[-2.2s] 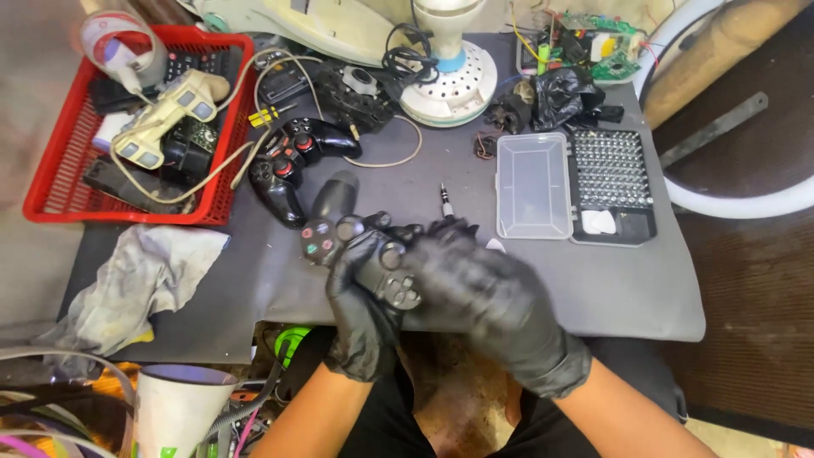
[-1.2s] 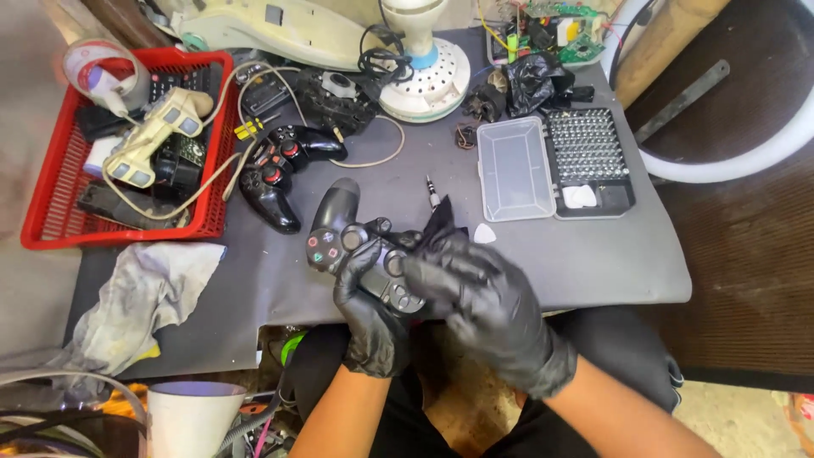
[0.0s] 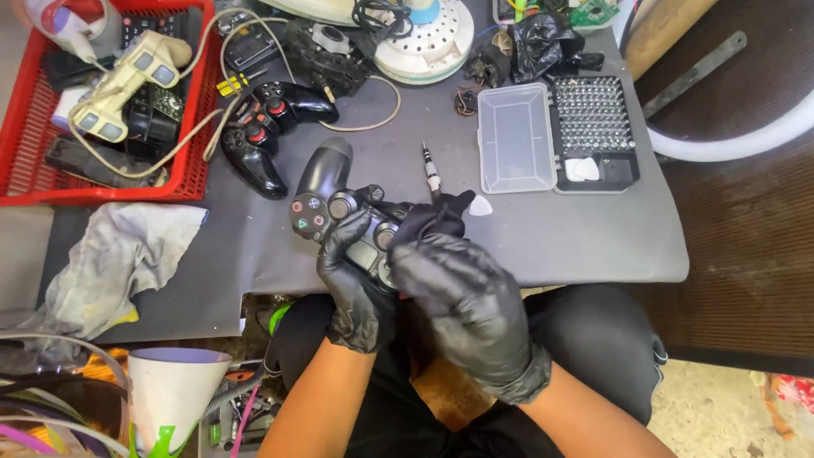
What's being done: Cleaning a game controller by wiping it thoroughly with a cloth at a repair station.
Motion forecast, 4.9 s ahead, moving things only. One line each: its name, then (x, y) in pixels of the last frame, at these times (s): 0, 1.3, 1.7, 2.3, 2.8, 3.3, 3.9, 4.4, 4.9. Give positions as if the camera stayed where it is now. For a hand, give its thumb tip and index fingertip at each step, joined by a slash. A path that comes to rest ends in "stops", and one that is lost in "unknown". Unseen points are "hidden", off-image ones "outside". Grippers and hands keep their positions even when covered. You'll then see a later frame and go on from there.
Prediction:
black PlayStation controller: (360, 229) (392, 237) (400, 235) (430, 252) (435, 252) (435, 257) (427, 256) (416, 286) (421, 285)
black wiping cloth: (430, 226) (437, 272) (435, 272) (464, 268) (466, 269) (489, 251) (464, 278) (476, 266) (482, 258)
left hand: (364, 222)/(362, 205) (399, 230)/(405, 219) (409, 225)/(409, 211) (438, 245)/(436, 216) (431, 252)/(434, 216) (440, 246)/(430, 215) (434, 249)/(431, 225) (408, 262)/(434, 241) (417, 271)/(469, 203)
right hand: (426, 283)/(413, 257) (429, 283)/(432, 235) (436, 288)/(441, 249) (456, 257)/(457, 219) (469, 248)/(458, 218) (461, 226)/(474, 198) (458, 249)/(440, 202) (471, 245)/(475, 222) (460, 262)/(460, 245)

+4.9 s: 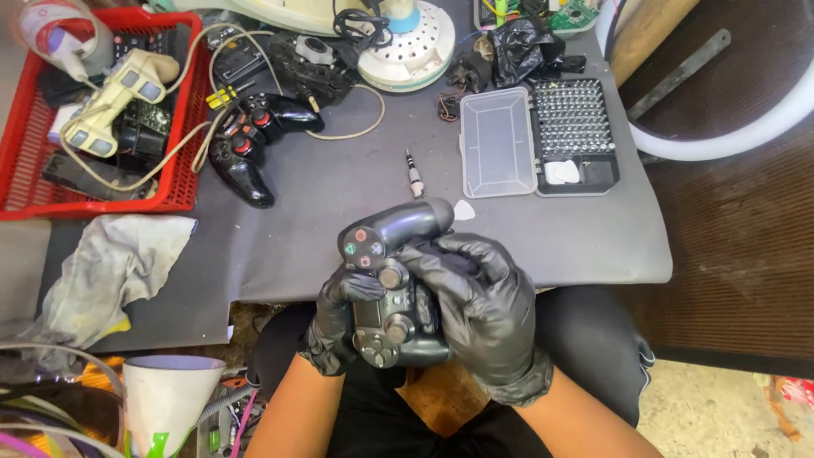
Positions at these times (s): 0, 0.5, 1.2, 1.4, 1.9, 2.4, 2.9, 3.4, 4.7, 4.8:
black PlayStation controller: (390, 293) (397, 293) (394, 285) (400, 291) (376, 292) (373, 287) (386, 273) (407, 265) (398, 245) (405, 239)
black wiping cloth: (455, 265) (449, 258) (451, 246) (456, 276) (446, 274) (435, 264) (439, 249) (451, 262) (431, 336) (434, 336)
left hand: (381, 279)/(441, 210) (408, 269)/(444, 209) (391, 279)/(406, 222) (365, 274)/(373, 236) (372, 288)/(369, 251) (390, 315)/(373, 263) (407, 300)/(403, 268) (420, 301)/(404, 252) (427, 231)/(414, 200) (377, 208)/(389, 204)
right hand: (436, 269)/(431, 252) (431, 267)/(427, 244) (449, 265)/(449, 242) (460, 257)/(467, 234) (455, 260)/(442, 236) (436, 257)/(418, 236) (422, 287)/(408, 274) (437, 302)/(424, 289) (437, 271)/(428, 278) (452, 269)/(446, 265)

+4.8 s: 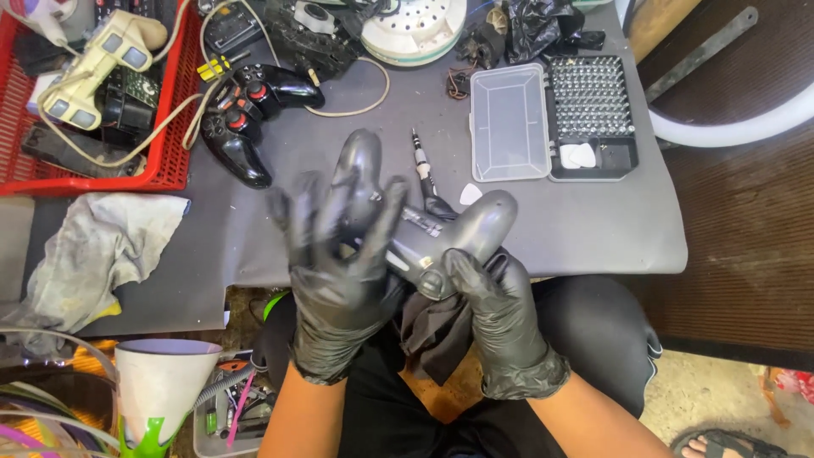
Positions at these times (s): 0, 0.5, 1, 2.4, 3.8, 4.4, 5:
black PlayStation controller: (407, 226) (409, 215) (386, 218) (383, 230) (317, 216) (355, 222) (362, 234)
black wiping cloth: (436, 328) (433, 324) (428, 321) (440, 320) (389, 290) (404, 259) (421, 258)
left hand: (379, 193)/(393, 189) (392, 251)/(399, 234) (410, 245)/(401, 244) (420, 271)/(419, 257) (327, 236)/(356, 229) (381, 251)/(392, 258) (398, 272)/(378, 212)
right hand: (456, 259)/(450, 255) (442, 265)/(442, 225) (415, 263)/(425, 237) (410, 269)/(417, 240) (403, 296)/(390, 277) (422, 284)/(417, 246) (432, 288)/(426, 244)

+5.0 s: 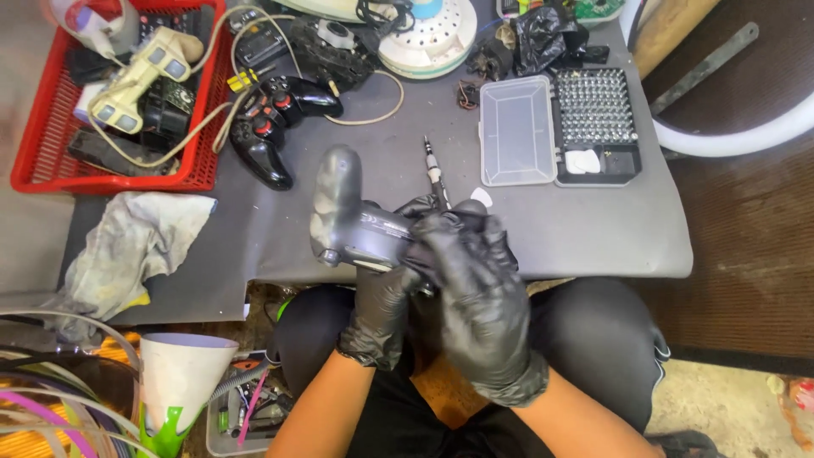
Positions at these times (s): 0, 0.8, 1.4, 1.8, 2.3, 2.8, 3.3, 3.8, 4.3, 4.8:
black PlayStation controller: (382, 232) (391, 237) (371, 240) (351, 228) (372, 217) (350, 217) (357, 222) (374, 225) (408, 232) (411, 238)
black wiping cloth: (439, 248) (457, 261) (446, 271) (406, 271) (401, 269) (376, 286) (383, 273) (423, 258) (439, 242) (442, 256)
left hand: (415, 267)/(396, 212) (375, 259)/(368, 234) (384, 250)/(376, 226) (355, 259)/(350, 224) (383, 234)/(369, 214) (368, 227)/(374, 205) (362, 230)/(387, 204) (403, 231)/(378, 207) (416, 242)/(390, 206) (428, 265)/(405, 210)
right hand: (448, 276)/(444, 234) (477, 251)/(465, 201) (500, 259)/(481, 217) (417, 274)/(403, 255) (415, 267)/(398, 249) (386, 304)/(374, 281) (386, 314)/(405, 249) (408, 291)/(405, 257) (418, 285)/(427, 221) (390, 289)/(434, 215)

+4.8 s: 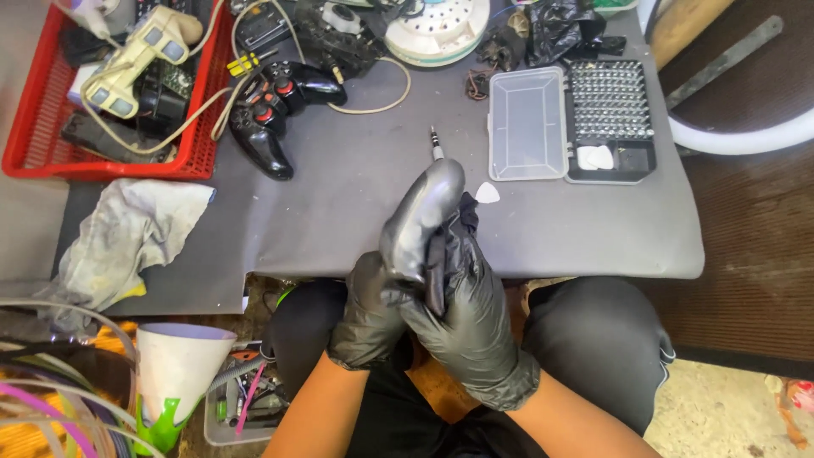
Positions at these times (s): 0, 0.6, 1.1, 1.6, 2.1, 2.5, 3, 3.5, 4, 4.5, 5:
black PlayStation controller: (415, 232) (471, 237) (414, 262) (399, 259) (386, 259) (378, 251) (385, 261) (388, 263) (397, 267) (408, 266) (403, 273)
black wiping cloth: (448, 252) (502, 283) (473, 254) (474, 236) (450, 242) (432, 241) (439, 240) (440, 246) (447, 246) (471, 240) (466, 246)
left hand: (431, 260)/(408, 202) (427, 280)/(413, 210) (420, 292)/(418, 257) (417, 268)/(424, 259) (428, 268)/(410, 227) (409, 254)/(387, 218) (399, 233)/(410, 219) (394, 251)/(402, 223) (417, 272)/(399, 247) (434, 293)/(424, 269) (433, 291)/(419, 257)
right hand: (393, 285)/(440, 209) (509, 252)/(509, 255) (447, 276)/(442, 273) (487, 233)/(475, 228) (449, 264)/(501, 200) (431, 277)/(419, 220) (458, 250)/(442, 219) (447, 265)/(427, 237) (457, 259)/(442, 229) (471, 251)/(463, 218) (494, 259)/(487, 215)

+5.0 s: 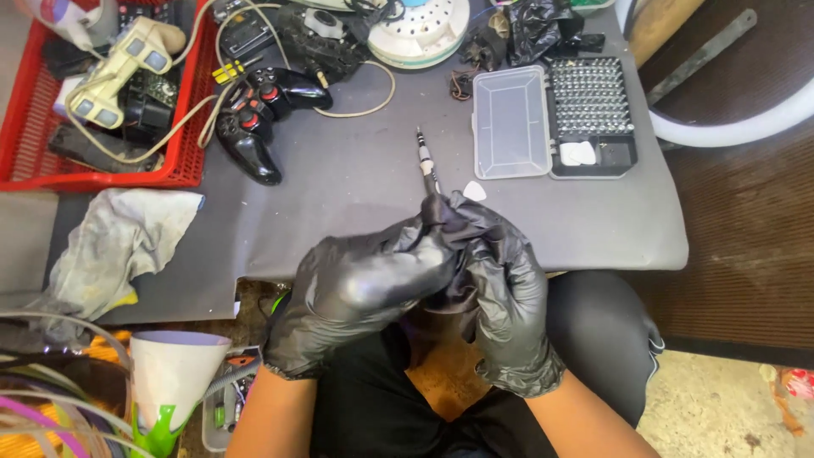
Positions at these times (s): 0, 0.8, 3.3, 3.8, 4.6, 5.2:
black PlayStation controller: (394, 271) (378, 235) (372, 247) (368, 232) (350, 218) (346, 216)
black wiping cloth: (453, 242) (446, 227) (410, 297) (456, 264) (421, 245) (415, 253)
left hand: (423, 288)/(409, 255) (388, 201)/(420, 168) (372, 242)/(393, 214) (353, 217)/(391, 185) (368, 213)/(361, 194) (348, 196)/(367, 176)
right hand: (480, 254)/(473, 212) (450, 258)/(437, 215) (416, 305)/(411, 279) (483, 252)/(477, 212) (430, 279)/(418, 239) (429, 277)/(415, 238)

